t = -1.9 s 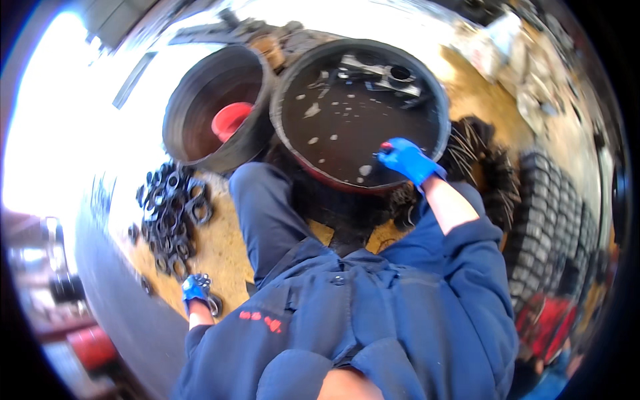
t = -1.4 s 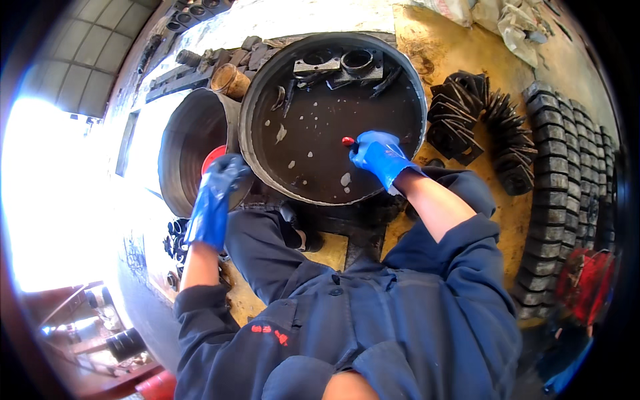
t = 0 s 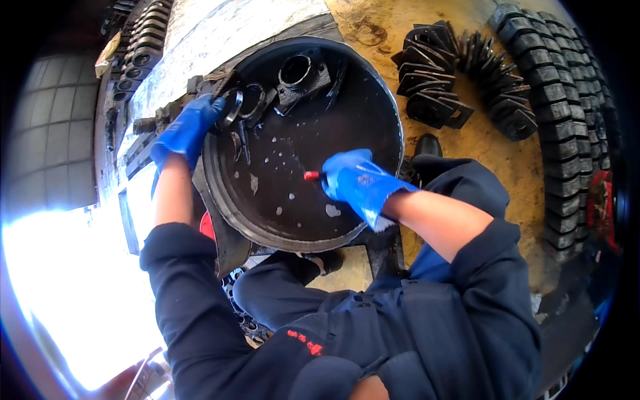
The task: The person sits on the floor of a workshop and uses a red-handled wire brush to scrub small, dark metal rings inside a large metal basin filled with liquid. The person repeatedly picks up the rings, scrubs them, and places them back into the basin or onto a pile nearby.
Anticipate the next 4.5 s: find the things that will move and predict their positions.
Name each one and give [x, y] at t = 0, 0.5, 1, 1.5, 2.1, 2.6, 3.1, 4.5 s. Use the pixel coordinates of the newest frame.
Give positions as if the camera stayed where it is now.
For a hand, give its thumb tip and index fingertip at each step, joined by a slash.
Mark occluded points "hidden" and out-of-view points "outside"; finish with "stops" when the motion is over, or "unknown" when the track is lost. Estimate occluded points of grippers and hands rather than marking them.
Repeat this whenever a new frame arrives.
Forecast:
red-tipped brush: [318, 176] [322, 151] [284, 159] [297, 147] [285, 162] [281, 178] [302, 163] [292, 169]
square metal flange with ring: [230, 105] [266, 183] [290, 196] [302, 188] [288, 184] [289, 186] [291, 181] [288, 179]
left hand: [224, 102]/[217, 106] [243, 188]/[249, 191] [263, 192]/[261, 196] [262, 195]/[260, 198] [258, 207]/[258, 210] [256, 206]/[255, 205] [255, 194]/[256, 195] [249, 180]/[257, 182]
right hand: [331, 183]/[331, 182] [314, 161]/[322, 156] [283, 162]/[291, 167] [279, 152]/[286, 157] [282, 168]/[286, 166] [275, 181]/[271, 178] [299, 167]/[297, 161] [287, 174]/[288, 170]

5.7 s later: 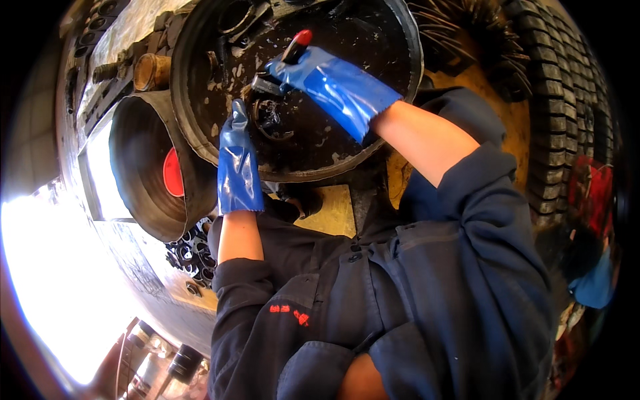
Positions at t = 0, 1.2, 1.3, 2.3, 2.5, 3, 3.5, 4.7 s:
red-tipped brush: [281, 66] [304, 64] [296, 78] [274, 117] [295, 91] [299, 107] [287, 134] [327, 39]
square metal flange with ring: [273, 114] [247, 100] [241, 106] [269, 111] [276, 111] [275, 110] [273, 106] [281, 101]
left hand: [232, 103]/[245, 110] [208, 114]/[227, 112] [211, 117]/[227, 115] [242, 99]/[245, 109] [257, 99]/[257, 110] [247, 103]/[247, 106] [242, 103]/[243, 106] [287, 117]/[275, 108]
right hand: [276, 75]/[275, 72] [291, 67]/[297, 77] [283, 84]/[293, 86] [295, 112]/[282, 98] [294, 102]/[301, 98] [287, 117]/[297, 111] [287, 126]/[264, 117] [318, 37]/[324, 46]

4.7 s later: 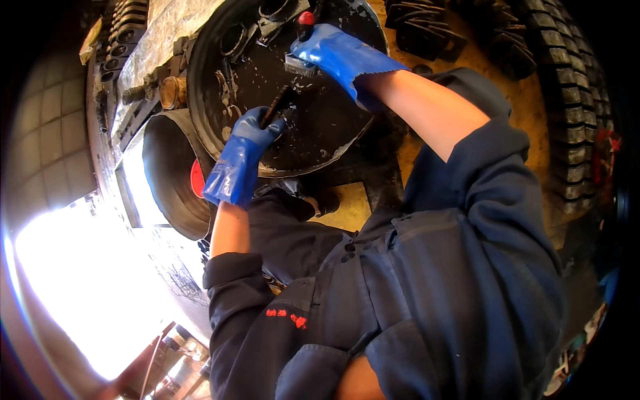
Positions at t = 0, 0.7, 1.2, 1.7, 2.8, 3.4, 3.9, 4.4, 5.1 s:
red-tipped brush: [302, 47] [296, 96] [283, 72] [264, 88] [310, 122] [289, 101] [278, 109] [281, 82] [290, 69]
square metal flange with ring: [277, 107] [274, 110] [276, 125] [276, 132] [272, 136] [272, 129] [261, 121] [259, 111] [256, 93]
left hand: [282, 121]/[274, 114] [260, 111]/[269, 98] [237, 125]/[246, 115] [243, 126]/[252, 117] [253, 137]/[257, 130] [259, 121]/[254, 121] [252, 113]/[246, 108] [255, 109]/[246, 102] [263, 98]/[250, 88]
right hand: [291, 47]/[302, 54] [293, 101]/[303, 102] [274, 71]/[279, 81] [260, 81]/[256, 84] [301, 130]/[318, 131] [286, 116]/[299, 116] [283, 109]/[271, 100] [278, 97]/[286, 94] [282, 73]/[290, 73]

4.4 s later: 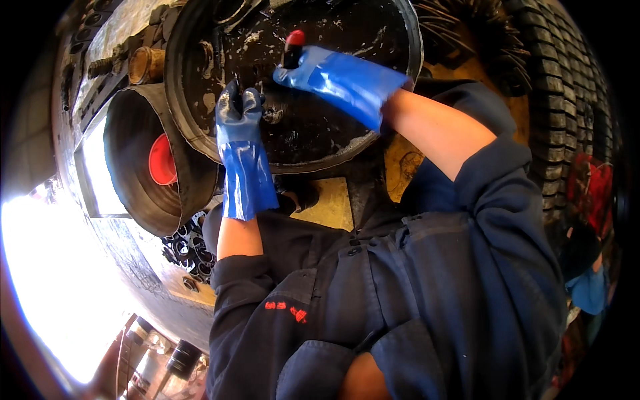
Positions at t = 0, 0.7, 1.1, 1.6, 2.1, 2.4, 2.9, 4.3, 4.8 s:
red-tipped brush: [289, 62] [302, 50] [295, 66] [283, 84] [271, 71] [309, 68] [288, 71] [259, 65] [284, 31]
square metal flange with ring: [254, 92] [254, 71] [262, 99] [264, 96] [252, 98] [254, 88] [259, 87] [251, 90] [248, 87]
left hand: [250, 89]/[239, 80] [263, 78]/[247, 64] [275, 115]/[264, 105] [267, 59]/[273, 76] [234, 81]/[237, 96] [237, 96]/[244, 99] [243, 93]/[249, 93] [236, 93]/[238, 85] [240, 100]/[233, 89]
right hand: [283, 79]/[290, 76] [293, 52]/[299, 54] [292, 78]/[299, 74] [301, 101]/[301, 94] [275, 81]/[275, 68] [303, 79]/[304, 87] [285, 64]/[277, 72] [263, 68]/[243, 61] [297, 43]/[303, 53]

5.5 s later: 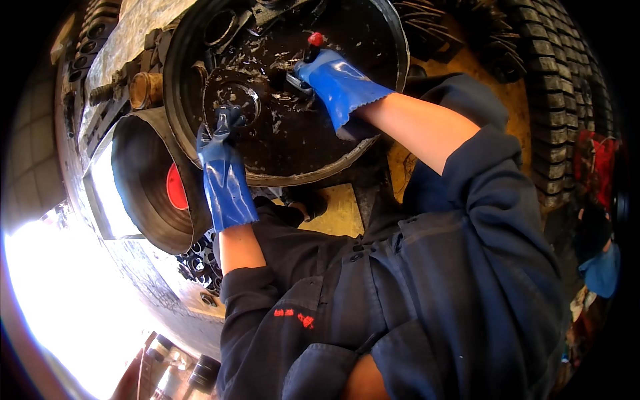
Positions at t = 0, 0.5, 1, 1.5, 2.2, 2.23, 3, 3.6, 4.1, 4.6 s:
red-tipped brush: [305, 64] [264, 87] [287, 49] [293, 47] [281, 93] [284, 91] [257, 81] [298, 63] [288, 80] [257, 52]
square metal flange with ring: [233, 102] [236, 107] [248, 101] [270, 112] [258, 114] [262, 112] [255, 121] [245, 109] [240, 113] [255, 117]
left hand: [219, 116]/[220, 110] [221, 113]/[222, 109] [224, 111]/[228, 106] [268, 128]/[261, 109] [247, 116]/[243, 110] [252, 116]/[248, 110] [215, 111]/[234, 109] [207, 110]/[227, 109] [216, 129]/[216, 138] [207, 108]/[225, 107]
right hand: [293, 65]/[303, 72] [270, 91]/[271, 95] [282, 46]/[285, 60] [285, 43]/[302, 59] [276, 102]/[293, 106] [279, 100]/[294, 103] [240, 93]/[247, 86] [286, 67]/[288, 75] [274, 88]/[279, 87] [256, 52]/[258, 61]

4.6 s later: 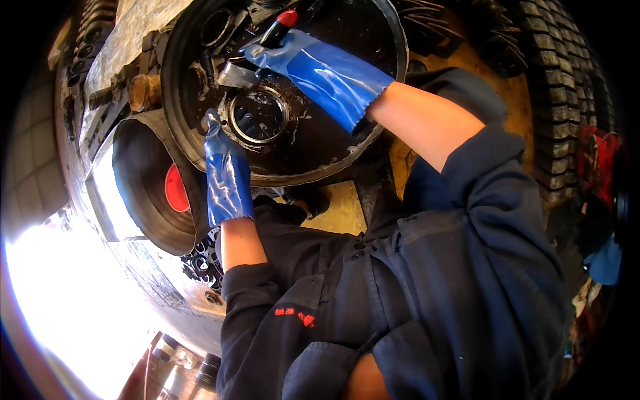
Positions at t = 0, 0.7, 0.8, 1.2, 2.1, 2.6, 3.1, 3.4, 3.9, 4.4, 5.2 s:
red-tipped brush: [257, 50] [280, 63] [285, 58] [302, 52] [290, 57] [343, 103] [353, 91] [359, 87] [363, 77] [364, 75] [364, 81]
square metal flange with ring: [256, 115] [236, 117] [237, 115] [246, 115] [248, 120] [250, 142] [269, 158] [272, 166] [267, 161] [267, 176] [279, 160]
left hand: [208, 107]/[226, 105] [199, 113]/[221, 110] [199, 111]/[221, 108] [201, 113]/[225, 110] [201, 118]/[223, 117] [200, 140]/[224, 131] [226, 161]/[249, 152] [232, 153]/[255, 145] [229, 152]/[250, 151] [226, 157]/[255, 161] [242, 140]/[258, 141]
right hand: [256, 50]/[258, 59] [269, 73]/[282, 72] [269, 65]/[276, 66] [291, 57]/[297, 57] [283, 60]/[296, 68] [336, 107]/[338, 99] [339, 93]/[348, 89] [347, 88]/[355, 86] [351, 80]/[355, 78] [352, 77]/[357, 78] [353, 83]/[360, 80]

